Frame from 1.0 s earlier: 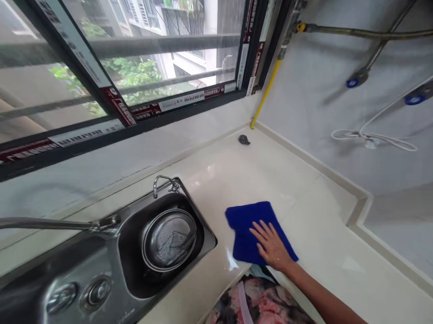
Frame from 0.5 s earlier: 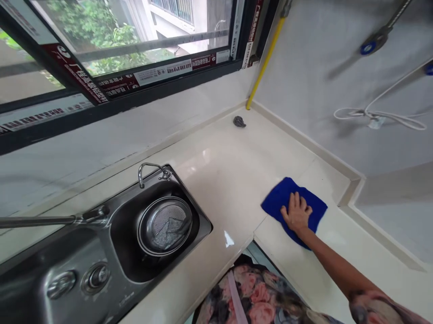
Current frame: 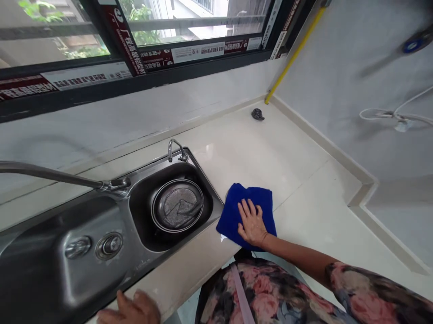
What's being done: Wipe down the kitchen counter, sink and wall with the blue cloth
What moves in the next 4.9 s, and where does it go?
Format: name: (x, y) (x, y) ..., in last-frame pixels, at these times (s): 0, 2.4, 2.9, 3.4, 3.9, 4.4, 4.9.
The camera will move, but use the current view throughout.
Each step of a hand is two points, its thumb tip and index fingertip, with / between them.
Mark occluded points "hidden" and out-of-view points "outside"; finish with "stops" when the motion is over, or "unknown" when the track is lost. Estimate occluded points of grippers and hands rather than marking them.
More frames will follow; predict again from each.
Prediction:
blue cloth: (248, 215) (325, 180) (277, 170) (325, 193) (285, 137) (270, 146) (292, 190)
right hand: (239, 225)/(237, 204) (322, 172)/(339, 173) (272, 173)/(273, 160) (321, 183)/(335, 182) (277, 132)/(282, 125) (267, 150)/(266, 139) (285, 191)/(288, 178)

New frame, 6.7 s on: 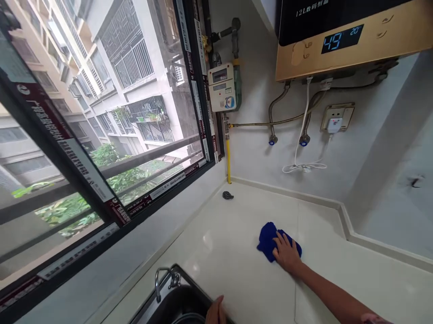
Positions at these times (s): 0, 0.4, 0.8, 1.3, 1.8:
blue cloth: (277, 244) (269, 212) (261, 202) stops
steel wool scrubber: (227, 195) (227, 195) (229, 196) (222, 227) outside
right hand: (277, 249)/(273, 240) (266, 214)/(267, 208) (230, 199)/(229, 190) (223, 229)/(218, 227) (202, 293)/(188, 286)

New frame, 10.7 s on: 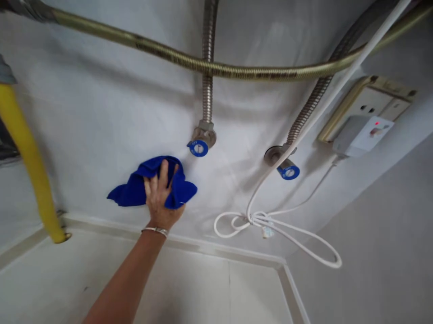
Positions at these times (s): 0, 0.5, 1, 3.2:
blue cloth: (154, 184) (240, 236) hidden (225, 123)
left hand: (186, 188)/(175, 165) (254, 248)/(265, 237) unknown

